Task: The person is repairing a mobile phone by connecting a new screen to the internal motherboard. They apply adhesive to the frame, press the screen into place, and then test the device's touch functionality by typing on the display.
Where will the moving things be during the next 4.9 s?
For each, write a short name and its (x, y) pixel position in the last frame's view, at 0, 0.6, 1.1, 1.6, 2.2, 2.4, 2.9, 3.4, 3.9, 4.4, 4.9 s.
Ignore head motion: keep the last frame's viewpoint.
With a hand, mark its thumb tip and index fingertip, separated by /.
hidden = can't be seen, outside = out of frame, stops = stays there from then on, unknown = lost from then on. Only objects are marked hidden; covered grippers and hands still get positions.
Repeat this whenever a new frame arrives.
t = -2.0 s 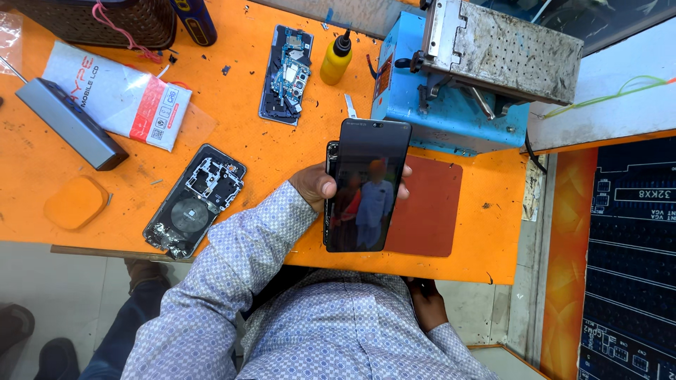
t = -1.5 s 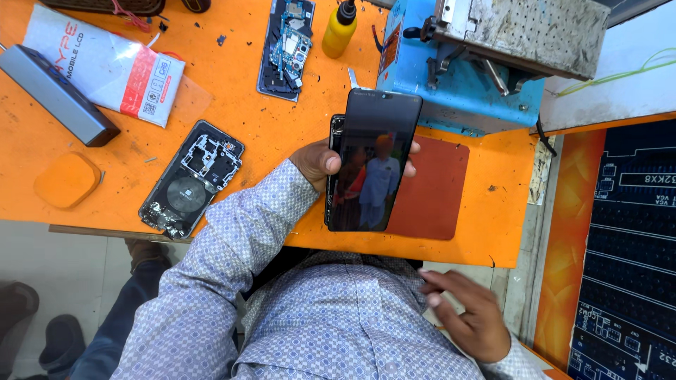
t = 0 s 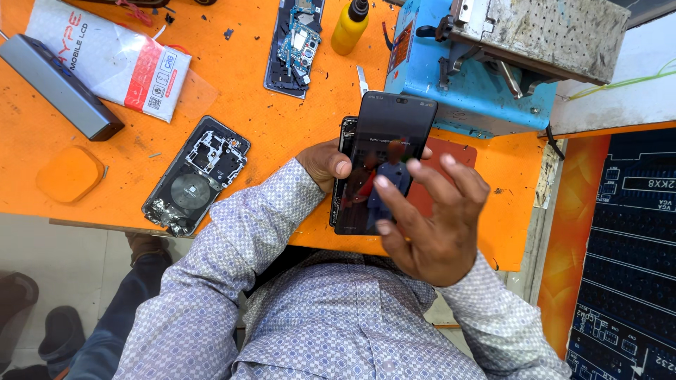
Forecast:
left hand: (344, 170)/(414, 145) (342, 169)/(418, 139) (340, 170)/(415, 138) (342, 168)/(415, 134) (342, 169)/(414, 135) (343, 168)/(415, 138) (344, 172)/(410, 143) (342, 166)/(415, 133) (344, 162)/(416, 129) stops
right hand: (378, 220)/(382, 185) (354, 257)/(352, 218) (367, 244)/(372, 203) (383, 238)/(392, 197) (381, 239)/(390, 201) (376, 235)/(387, 194) (388, 221)/(403, 177) (396, 227)/(409, 190) (350, 265)/(353, 231) (369, 259)/(375, 232) (360, 248)/(373, 209)

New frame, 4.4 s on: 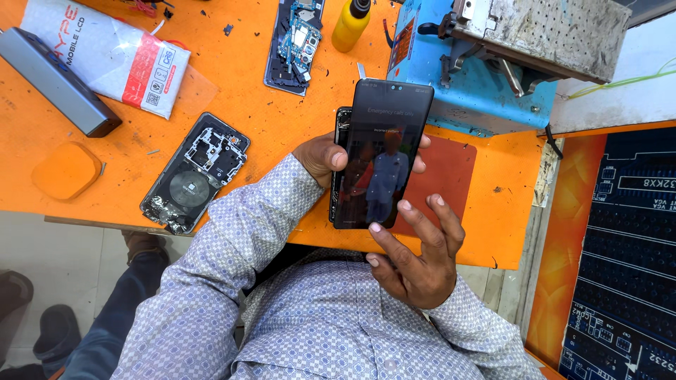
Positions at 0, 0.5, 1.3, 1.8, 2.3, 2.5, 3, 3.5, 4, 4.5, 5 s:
left hand: (342, 159)/(414, 124) (342, 159)/(415, 124) (343, 163)/(415, 137) (343, 165)/(418, 143) (340, 163)/(406, 133) (343, 165)/(418, 138) (341, 162)/(412, 126) (340, 161)/(417, 138) (341, 159)/(411, 126) stops
right hand: (368, 257)/(375, 229) (360, 245)/(373, 206) (380, 227)/(401, 179) (348, 240)/(357, 188) (369, 225)/(390, 169) (382, 220)/(401, 169) (377, 232)/(391, 187) (347, 247)/(353, 193) (376, 239)/(388, 195) (362, 253)/(372, 206) (356, 260)/(367, 214)

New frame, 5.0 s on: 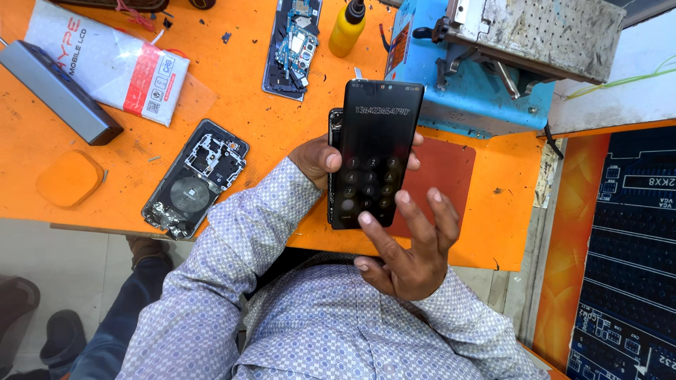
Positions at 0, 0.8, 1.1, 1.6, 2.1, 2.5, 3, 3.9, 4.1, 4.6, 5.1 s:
smartphone with loose black screen: (376, 154) (372, 154) (375, 154) (370, 149) (354, 124) (351, 128) (343, 124) (350, 126) stops
left hand: (335, 161)/(405, 124) (334, 159)/(404, 121) (336, 161)/(405, 121) (332, 153)/(402, 107) (309, 113)/(390, 89) (302, 117)/(392, 101) (292, 115)/(385, 97) (309, 121)/(389, 97) (307, 121)/(390, 97) (309, 123)/(390, 97) (309, 126)/(392, 98)
right hand: (353, 262)/(363, 216) (341, 269)/(346, 222) (369, 251)/(383, 205) (410, 219)/(420, 191) (403, 195)/(402, 180) (394, 187)/(396, 177) (387, 182)/(387, 157) (390, 179)/(389, 156) (390, 177)/(390, 154) (388, 171)/(389, 151) (387, 172)/(390, 156)

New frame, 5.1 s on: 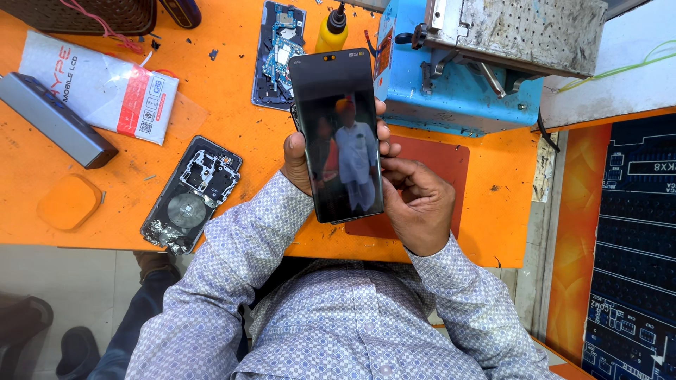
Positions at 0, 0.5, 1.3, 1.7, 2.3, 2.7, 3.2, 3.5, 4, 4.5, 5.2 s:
smartphone with loose black screen: (338, 136) (341, 138) (336, 128) (331, 118) (329, 111) stops
left hand: (293, 140)/(377, 105) (295, 141)/(378, 108) (292, 127)/(374, 97) (284, 110)/(361, 80) (282, 100)/(351, 71) (284, 99)/(349, 66) (286, 102)/(348, 66) (292, 102)/(349, 65) (294, 105)/(348, 64) (296, 106)/(350, 66) (298, 111)/(350, 67)
right hand: (379, 178)/(380, 162) (380, 178)/(379, 162) (382, 179)/(382, 157) (407, 197)/(401, 176) (368, 215)/(353, 184) (360, 211)/(343, 182) (367, 210)/(344, 176) (376, 203)/(347, 171) (380, 198)/(347, 171) stops

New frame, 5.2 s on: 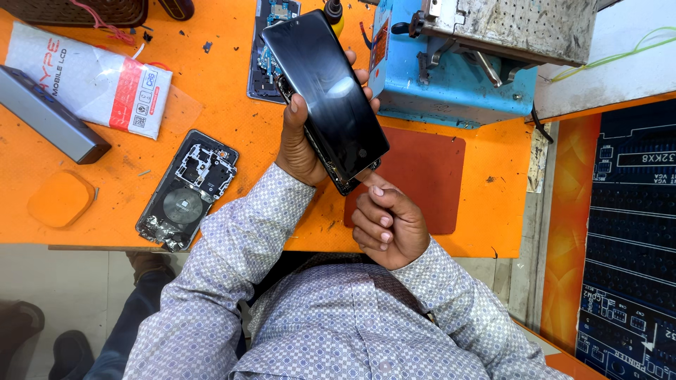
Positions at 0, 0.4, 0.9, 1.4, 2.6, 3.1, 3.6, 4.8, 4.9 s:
left hand: (295, 100)/(346, 56) (294, 98)/(347, 56) (296, 99)/(348, 56) (300, 103)/(351, 58) (283, 81)/(341, 53) stops
right hand: (376, 189)/(348, 167) (377, 195)/(346, 167) (377, 198)/(346, 167) (383, 189)/(349, 167) (373, 185)/(354, 149) (362, 192)/(352, 151) (374, 185)/(353, 143) (385, 180)/(365, 145) (376, 186)/(360, 152)

